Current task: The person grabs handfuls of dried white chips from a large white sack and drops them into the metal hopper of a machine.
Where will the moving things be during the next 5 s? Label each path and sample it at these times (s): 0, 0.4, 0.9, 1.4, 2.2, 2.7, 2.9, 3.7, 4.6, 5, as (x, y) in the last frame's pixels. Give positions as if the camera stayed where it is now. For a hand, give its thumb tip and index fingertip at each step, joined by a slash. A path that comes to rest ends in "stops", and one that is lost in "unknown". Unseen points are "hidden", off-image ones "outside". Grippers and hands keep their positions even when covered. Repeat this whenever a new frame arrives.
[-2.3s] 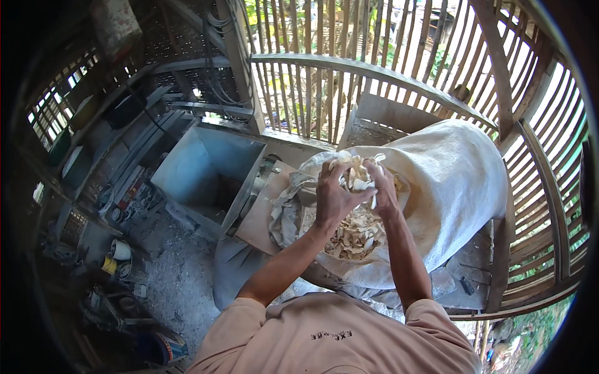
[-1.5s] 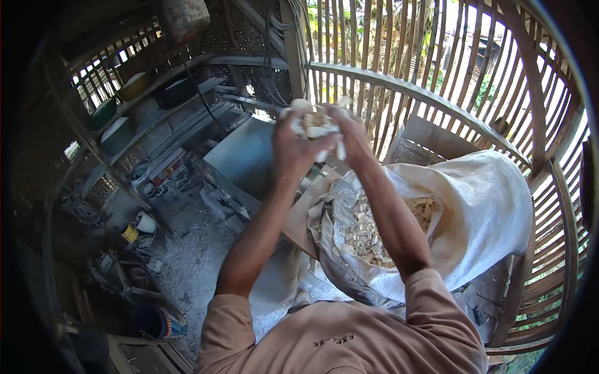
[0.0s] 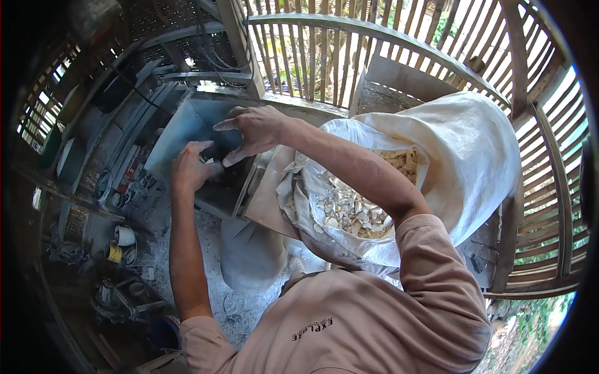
handful of dried white chips: hidden hidden (363, 204) (359, 173) (367, 163) (358, 124) (262, 85) (190, 133) (179, 149) (192, 138)
left hand: (213, 166)/(210, 145) (186, 149)/(179, 130) (360, 223)/(348, 183) (367, 183)/(346, 162) (358, 164)/(358, 155) (347, 126)/(344, 112) (238, 87)/(237, 73) (177, 140)/(175, 139) (168, 146)/(166, 142) (186, 134)/(181, 131)
right hand: (230, 165)/(221, 128) (357, 202)/(366, 161) (368, 230)/(386, 184) (355, 202)/(372, 160) (375, 163)/(368, 156) (367, 123)/(361, 112) (269, 76)/(264, 66) (188, 156)/(198, 130) (189, 157)/(186, 128) (203, 145)/(200, 128)

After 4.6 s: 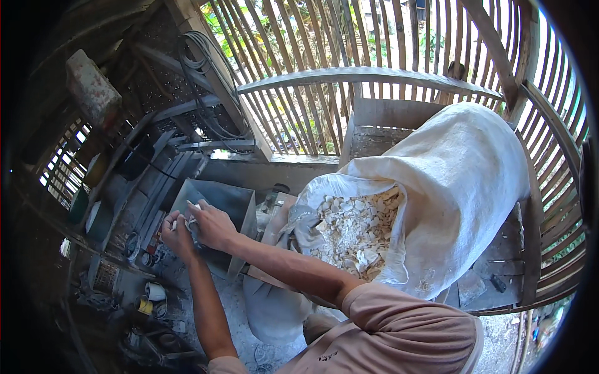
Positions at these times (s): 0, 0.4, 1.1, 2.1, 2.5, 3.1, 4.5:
handful of dried white chips: (187, 221) (196, 211) (193, 220) (190, 219) hidden hidden hidden
left hand: (178, 218)/(177, 214) (191, 208)/(188, 205) (182, 203)/(186, 216) (191, 214)/(190, 217) (196, 212)/(195, 212) (317, 237)/(304, 224) (366, 243)/(323, 233)
right hand: (194, 228)/(189, 204) (204, 217)/(200, 204) (199, 223)/(194, 212) (201, 224)/(195, 212) (199, 210)/(193, 195) (348, 201)/(359, 196) (334, 234)/(338, 221)

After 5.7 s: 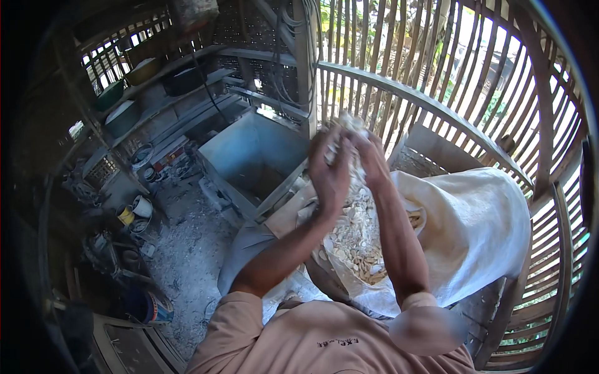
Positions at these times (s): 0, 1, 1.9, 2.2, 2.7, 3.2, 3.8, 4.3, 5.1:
large white woven sack: (431, 234) (431, 234) (431, 234) (431, 234) (431, 234) (431, 234) (430, 239) (430, 243) (430, 246)
handful of dried white chips: (344, 138) (264, 152) hidden hidden hidden hidden hidden hidden hidden
left hand: (344, 144)/(336, 129) (253, 147)/(252, 147) (272, 162)/(263, 159) (280, 164)/(268, 160) (266, 158)/(269, 145) (358, 279)/(371, 242) (363, 263)/(374, 227) (361, 274)/(375, 233) (398, 245)/(404, 221)
right hand: (344, 142)/(341, 134) (267, 157)/(268, 143) (281, 159)/(282, 152) (286, 148)/(289, 141) (375, 271)/(391, 246) (369, 276)/(392, 240) (368, 292)/(401, 273) (395, 268)/(414, 269) (441, 259)/(454, 263)

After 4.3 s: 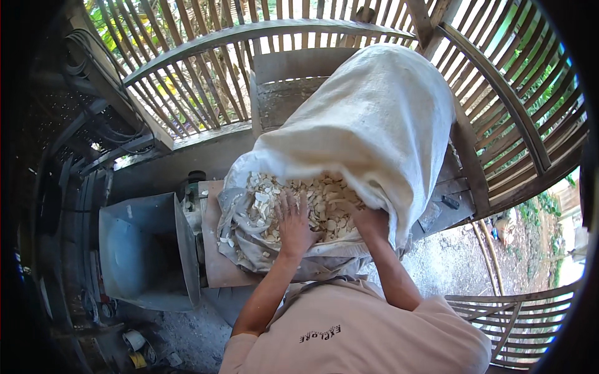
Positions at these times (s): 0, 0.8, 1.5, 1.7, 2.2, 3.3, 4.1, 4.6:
handful of dried white chips: hidden hidden hidden hidden (299, 200) (285, 176) (108, 210) (128, 236)
left hand: (321, 233)/(300, 192) (331, 186)/(317, 159) (322, 143)/(318, 125) (319, 115)/(304, 117) (289, 195)/(272, 181) (281, 178)/(271, 173) (88, 219)/(85, 209) (120, 240)/(119, 233)
right hand: (346, 205)/(363, 189) (380, 165)/(394, 157) (310, 178)/(322, 161) (290, 187)/(305, 169) (312, 218)/(322, 167) (291, 178)/(288, 161) (102, 213)/(103, 183) (133, 247)/(129, 224)

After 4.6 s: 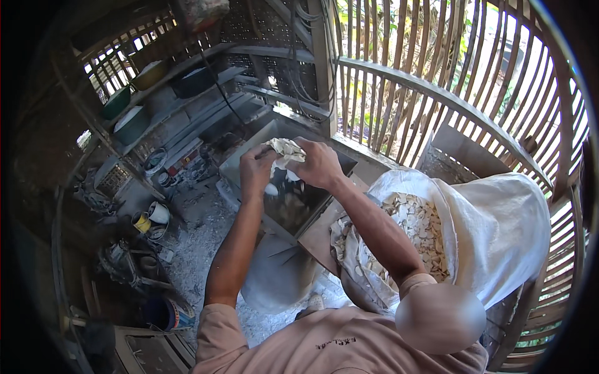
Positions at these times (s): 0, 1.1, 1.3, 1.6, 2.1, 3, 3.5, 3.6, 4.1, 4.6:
handful of dried white chips: hidden hidden hidden hidden hidden (400, 214) (421, 226) (421, 227) (403, 168) (284, 165)
left hand: (274, 152)/(274, 147) (275, 151)/(272, 144) (278, 153)/(274, 147) (273, 145)/(267, 148) (395, 240)/(388, 218) (413, 223)/(398, 211) (417, 225)/(414, 214) (416, 226)/(413, 216) (393, 165)/(389, 154) (276, 147)/(275, 147)
right hand: (284, 163)/(293, 150) (301, 173)/(301, 155) (295, 176)/(301, 158) (299, 161)/(309, 145) (427, 218)/(440, 214) (408, 211)/(406, 207) (424, 223)/(421, 217) (424, 224)/(423, 217) (410, 160)/(405, 155) (286, 149)/(293, 146)

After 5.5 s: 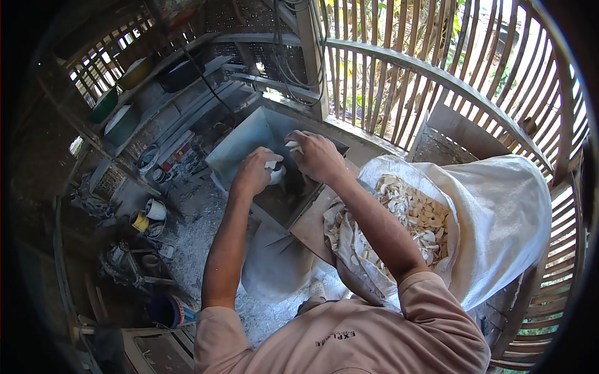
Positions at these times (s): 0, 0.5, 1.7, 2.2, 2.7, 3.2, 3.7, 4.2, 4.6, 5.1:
handful of dried white chips: hidden hidden (400, 236) (399, 243) (402, 222) (417, 210) (283, 129) (269, 151) (264, 168) (263, 166)
left hand: (268, 173)/(277, 160) (267, 160)/(270, 151) (400, 260)/(387, 215) (398, 234)/(384, 217) (403, 221)/(396, 211) (414, 207)/(411, 195) (266, 119)/(261, 107) (257, 141)/(259, 141) (264, 153)/(259, 153) (268, 156)/(263, 157)
right hand: (293, 154)/(290, 140) (300, 141)/(305, 131) (399, 251)/(422, 218) (394, 243)/(413, 214) (406, 226)/(407, 210) (423, 210)/(424, 192) (281, 119)/(290, 103) (263, 161)/(279, 146) (282, 184)/(278, 163) (444, 231)/(444, 224)

